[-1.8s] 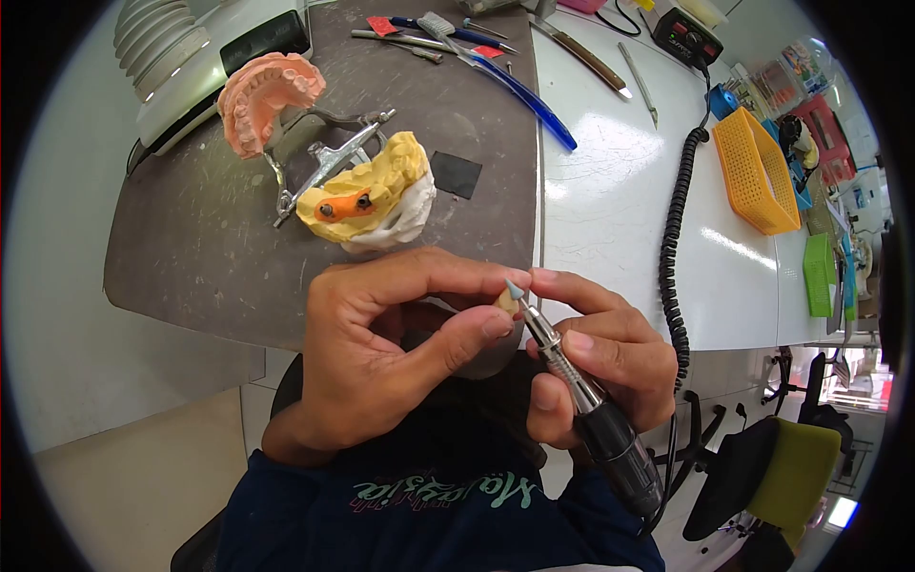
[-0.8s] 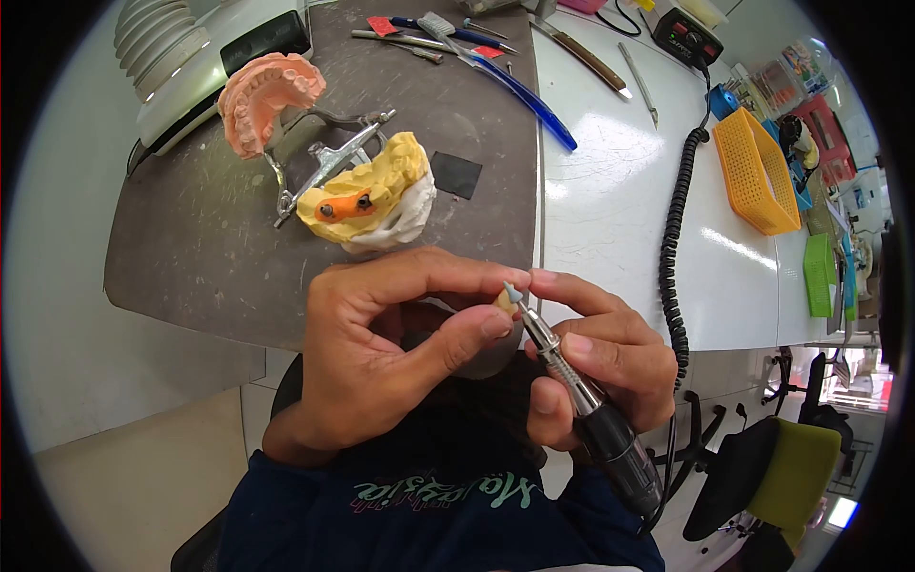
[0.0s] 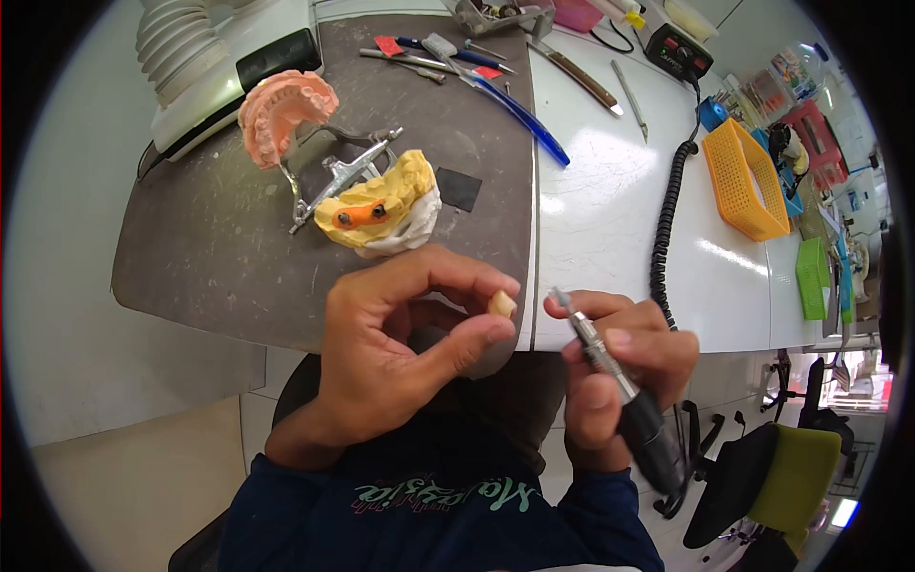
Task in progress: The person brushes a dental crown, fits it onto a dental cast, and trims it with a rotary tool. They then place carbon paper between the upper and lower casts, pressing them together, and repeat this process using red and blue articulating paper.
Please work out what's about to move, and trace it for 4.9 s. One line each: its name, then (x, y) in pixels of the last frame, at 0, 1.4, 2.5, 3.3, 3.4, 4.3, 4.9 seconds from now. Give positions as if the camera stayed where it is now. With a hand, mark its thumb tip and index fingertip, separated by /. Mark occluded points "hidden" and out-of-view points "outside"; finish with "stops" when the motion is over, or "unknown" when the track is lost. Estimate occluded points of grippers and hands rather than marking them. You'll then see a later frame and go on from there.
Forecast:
ivory dental crown bridge: (502, 305) (342, 25) (397, 98) (416, 87) (414, 85) (418, 95) (420, 99)
black and silver rotary handpiece: (632, 405) hidden (588, 94) stops
articulator with yellow and pink dental casts: (357, 186) (427, 132) (452, 109) (453, 108) (454, 108) (454, 112) (456, 117)
left hand: (503, 325)/(505, 286) (348, 5)/outside (387, 81)/(410, 71) (393, 108)/(403, 71) (399, 100)/(399, 74) (396, 116)/(409, 87) (390, 126)/(406, 97)
right hand: (580, 381)/(623, 329) (431, 190)/(485, 63) (432, 236)/(503, 42) (424, 232)/(509, 42) (424, 237)/(511, 42) (429, 244)/(512, 47) (430, 245)/(515, 51)

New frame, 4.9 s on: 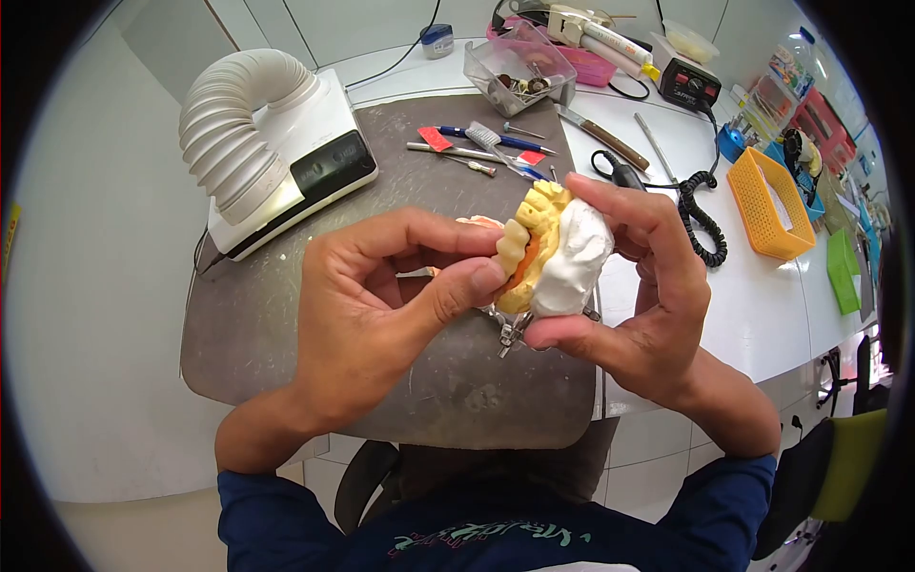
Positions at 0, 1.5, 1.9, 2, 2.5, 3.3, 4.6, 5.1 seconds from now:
ivory dental crown bridge: (510, 249) (498, 237) (499, 237) (499, 237) (495, 243) (492, 238) (491, 241) (493, 227)
articulator with yellow and pink dental casts: (539, 257) (529, 257) (526, 257) (526, 258) (527, 256) (522, 253) (522, 260) (520, 253)
left hand: (492, 280)/(495, 243) (495, 266)/(493, 223) (491, 263)/(485, 227) (493, 265)/(485, 229) (488, 248)/(479, 221) (479, 250)/(478, 228) (477, 252)/(478, 228) (480, 234)/(485, 227)
right hand: (525, 361)/(579, 184) (520, 353)/(568, 173) (519, 354)/(569, 174) (518, 354)/(569, 174) (520, 356)/(572, 174) (513, 349)/(561, 167) (512, 348)/(562, 179) (507, 335)/(553, 167)

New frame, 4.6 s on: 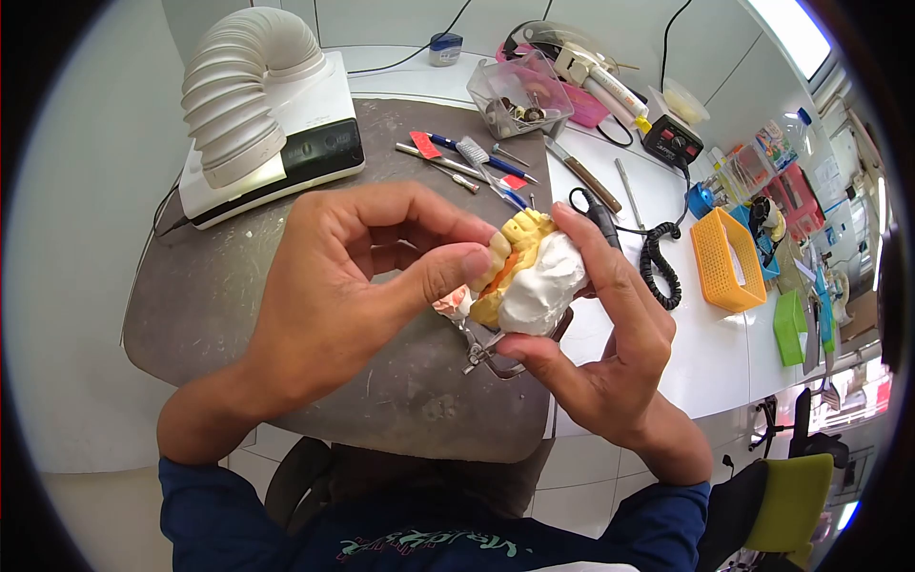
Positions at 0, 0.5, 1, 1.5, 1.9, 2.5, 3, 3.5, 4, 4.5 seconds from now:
left hand: (483, 264)/(481, 242) (488, 247)/(485, 241) (471, 259)/(482, 237) (481, 272)/(497, 243) (481, 271)/(489, 244) (480, 273)/(487, 248) (474, 262)/(490, 243) (480, 267)/(479, 245) (484, 264)/(478, 245) (485, 271)/(470, 259)
right hand: (491, 360)/(565, 211) (488, 347)/(558, 199) (498, 333)/(565, 196) (499, 341)/(572, 198) (496, 343)/(572, 198) (497, 344)/(572, 199) (498, 345)/(572, 200) (495, 349)/(571, 201) (500, 357)/(576, 201) (493, 361)/(564, 198)

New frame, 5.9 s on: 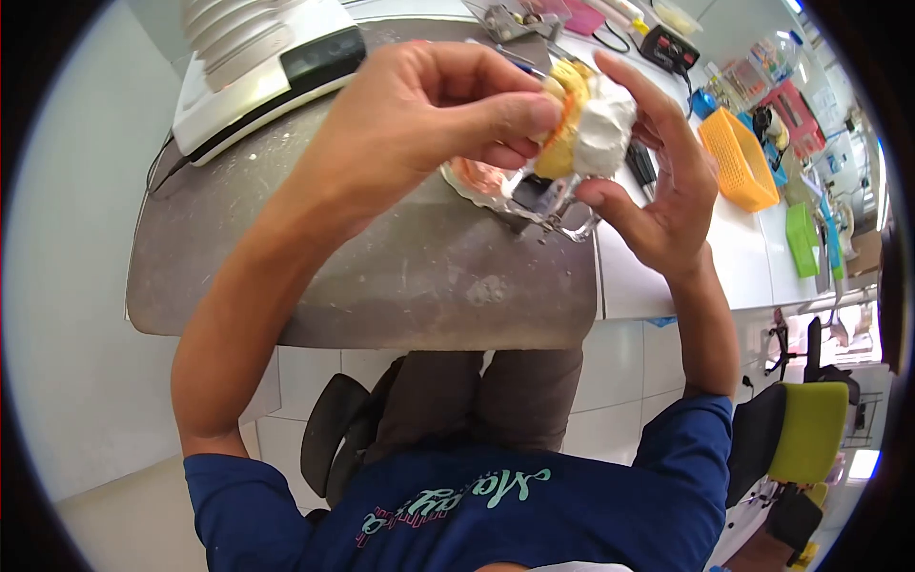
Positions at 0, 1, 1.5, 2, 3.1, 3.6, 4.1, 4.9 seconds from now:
ivory dental crown bridge: (552, 97) (602, 124) (495, 69) (490, 67) (456, 85) (452, 99) (448, 89) (450, 88)
articulator with yellow and pink dental casts: (563, 143) (604, 152) (510, 92) (502, 82) (471, 91) (460, 88) stops
left hand: (552, 112)/(541, 115) (585, 299)/(541, 134) (439, 184)/(413, 24) (430, 30)/outside (429, 107)/(451, 32) (431, 142)/(437, 43) (439, 125)/(434, 37) (437, 107)/(432, 40)
right hand: (565, 193)/(608, 60) (600, 185)/(653, 82) (538, 118)/(531, 2) (525, 92)/(531, 11) (462, 129)/(505, 10) (461, 144)/(490, 24) (741, 66)/outside (450, 124)/(489, 16)

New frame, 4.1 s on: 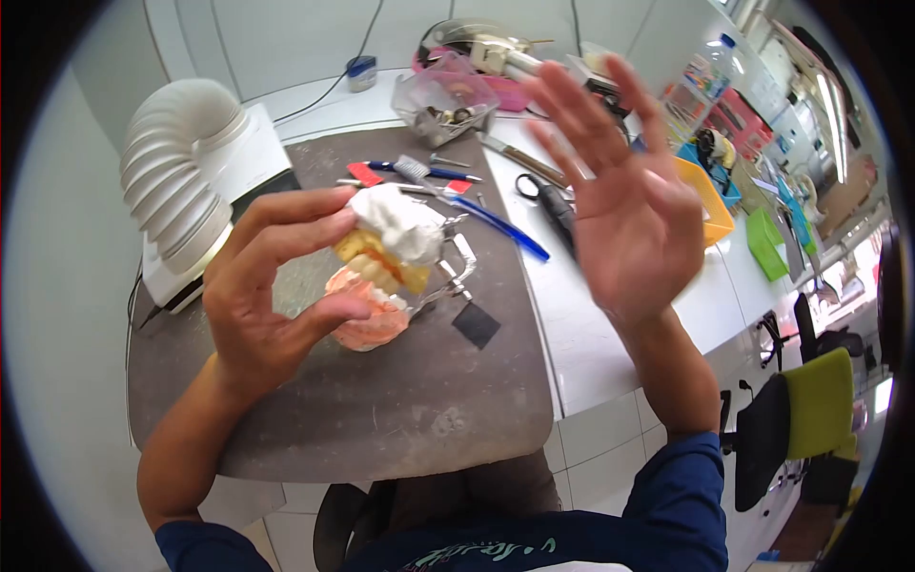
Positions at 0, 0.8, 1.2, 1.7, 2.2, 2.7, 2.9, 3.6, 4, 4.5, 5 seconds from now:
ivory dental crown bridge: (373, 272) (375, 268) (383, 284) (391, 299) (397, 304) (395, 306) (392, 305) (393, 310) (395, 298) (418, 243) (408, 244)
articulator with yellow and pink dental casts: (387, 267) (384, 263) (395, 275) (391, 285) (392, 290) (394, 291) (391, 292) (391, 297) (392, 282) (390, 247) (384, 249)
left hand: (373, 306)/(350, 219) (368, 290)/(350, 219) (377, 294)/(361, 249) (380, 301)/(388, 239) (382, 306)/(387, 247) (385, 318)/(382, 251) (388, 322)/(384, 247) (382, 331)/(373, 242) (396, 343)/(366, 215) (377, 316)/(344, 228) (345, 282)/(327, 200)
right hand: (665, 177)/(608, 60) (382, 303)/(400, 174) (406, 290)/(396, 194) (418, 305)/(383, 220) (418, 316)/(382, 224) (421, 310)/(385, 229) (419, 310)/(381, 228) (424, 311)/(379, 241) (427, 298)/(387, 218) (418, 256)/(426, 172) (426, 272)/(438, 180)

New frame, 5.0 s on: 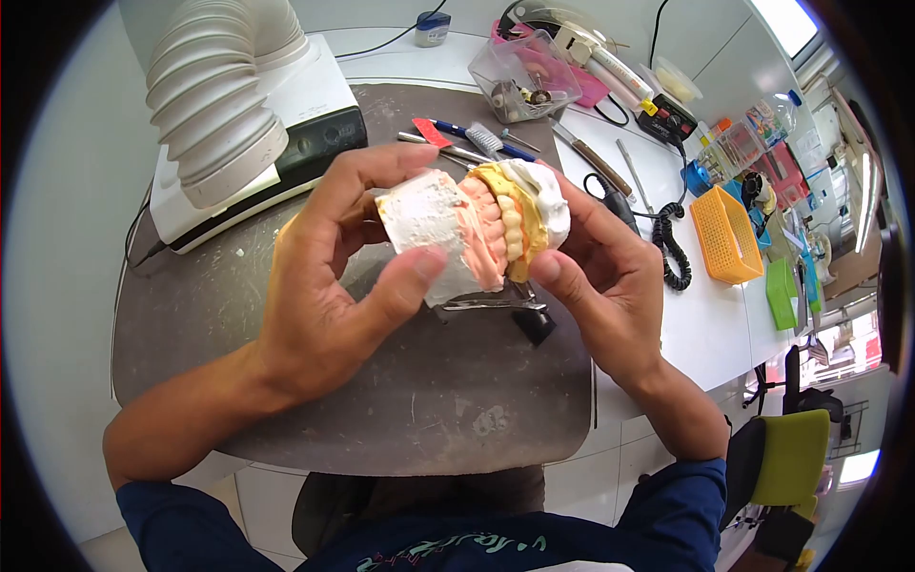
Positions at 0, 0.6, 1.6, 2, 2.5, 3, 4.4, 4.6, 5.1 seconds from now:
ivory dental crown bridge: (512, 227) (510, 249) (523, 292) (515, 283) (502, 291) (490, 255) (519, 269) (522, 282) (549, 264)
articulator with yellow and pink dental casts: (482, 226) (483, 239) (505, 261) (500, 249) (496, 251) (485, 227) (482, 241) (483, 250) (486, 242)
left hand: (441, 258)/(423, 152) (452, 263)/(422, 132) (481, 342)/(471, 163) (485, 294)/(459, 119) (462, 275)/(457, 120) (445, 243)/(435, 107) (483, 323)/(459, 118) (480, 345)/(457, 130) (458, 313)/(397, 121)
right hand: (525, 262)/(542, 162) (501, 312)/(529, 202) (519, 343)/(559, 212) (522, 330)/(551, 212) (511, 348)/(552, 222) (510, 317)/(525, 240) (521, 308)/(527, 220) (522, 315)/(539, 228) (555, 296)/(577, 221)

